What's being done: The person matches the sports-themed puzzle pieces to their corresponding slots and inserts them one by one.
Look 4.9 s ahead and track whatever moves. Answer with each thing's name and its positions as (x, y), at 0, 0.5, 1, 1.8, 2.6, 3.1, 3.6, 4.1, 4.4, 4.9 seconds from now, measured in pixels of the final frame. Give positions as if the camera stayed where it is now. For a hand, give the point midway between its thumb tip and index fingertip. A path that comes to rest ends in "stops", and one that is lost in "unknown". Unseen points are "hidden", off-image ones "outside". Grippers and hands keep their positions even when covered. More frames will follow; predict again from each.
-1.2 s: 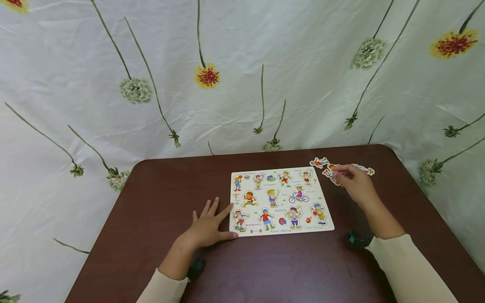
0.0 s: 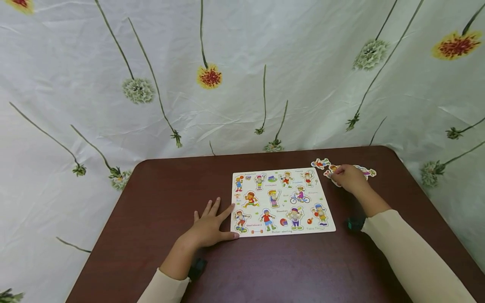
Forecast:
basketball player puzzle piece: (333, 176) (333, 175) (331, 172) (311, 173) (288, 173) (271, 175) (255, 177) (242, 179) (240, 181) (239, 182)
right hand: (323, 175) (323, 175) (322, 172) (301, 172) (277, 175) (261, 178) (244, 180) (233, 182) stops

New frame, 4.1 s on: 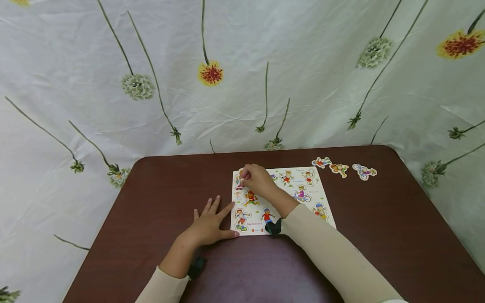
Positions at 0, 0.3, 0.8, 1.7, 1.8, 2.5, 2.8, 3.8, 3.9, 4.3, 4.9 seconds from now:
right hand: (233, 180) (231, 181) (230, 182) (228, 178) (228, 176) (241, 163) (249, 159) (289, 152) (292, 152) (305, 152) (312, 159)

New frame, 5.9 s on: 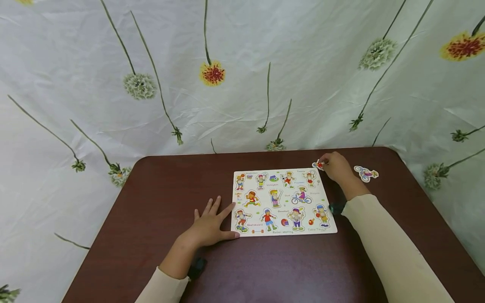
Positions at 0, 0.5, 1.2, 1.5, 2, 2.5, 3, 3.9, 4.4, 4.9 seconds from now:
roller skater puzzle piece: (321, 164) (321, 162) (320, 160) (319, 161) (311, 168) (300, 182) (285, 199) (270, 217) stops
right hand: (311, 163) (311, 161) (312, 160) (310, 162) (302, 170) (289, 185) (273, 202) (259, 219) stops

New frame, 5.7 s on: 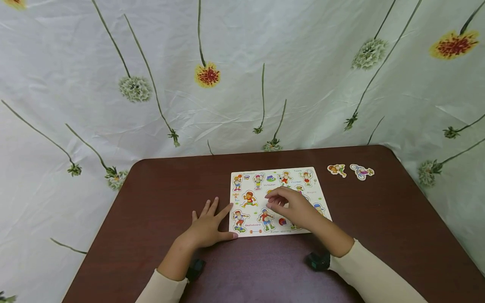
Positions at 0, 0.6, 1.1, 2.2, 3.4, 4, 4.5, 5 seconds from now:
runner puzzle piece: (337, 169) (337, 169) (337, 169) (337, 169) (336, 169) (328, 172) (317, 176) (302, 180)
right hand: (257, 201) (274, 185) (297, 171) (325, 166) (326, 167) (318, 172) (308, 176) (293, 180)

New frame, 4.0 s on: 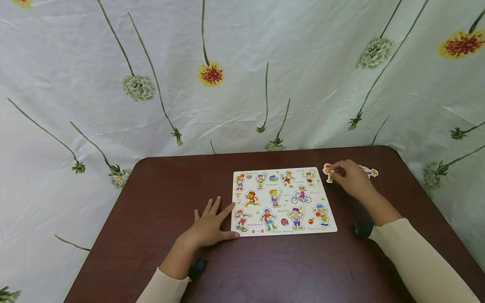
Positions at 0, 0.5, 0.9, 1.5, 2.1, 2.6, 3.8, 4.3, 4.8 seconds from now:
runner puzzle piece: (331, 173) (320, 176) (305, 180) (286, 182) (267, 187) (254, 194) (251, 198) stops
right hand: (321, 172) (311, 176) (296, 180) (276, 182) (256, 188) (244, 194) (241, 199) (241, 196) (244, 184)

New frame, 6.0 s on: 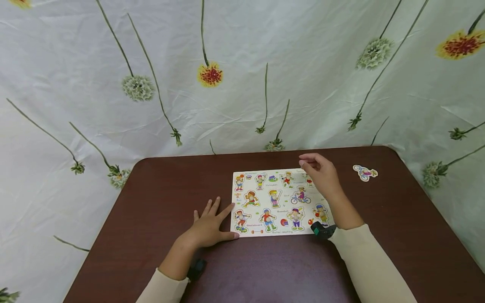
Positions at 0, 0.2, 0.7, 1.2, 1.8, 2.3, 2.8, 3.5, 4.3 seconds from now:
cyclist puzzle piece: (365, 173) (365, 173) (365, 173) (365, 173) (365, 173) (363, 172) (362, 172) (354, 170) (329, 175)
right hand: (290, 159) (300, 157) (323, 155) (349, 155) (355, 164) (356, 170) (356, 171) (346, 169) (320, 176)

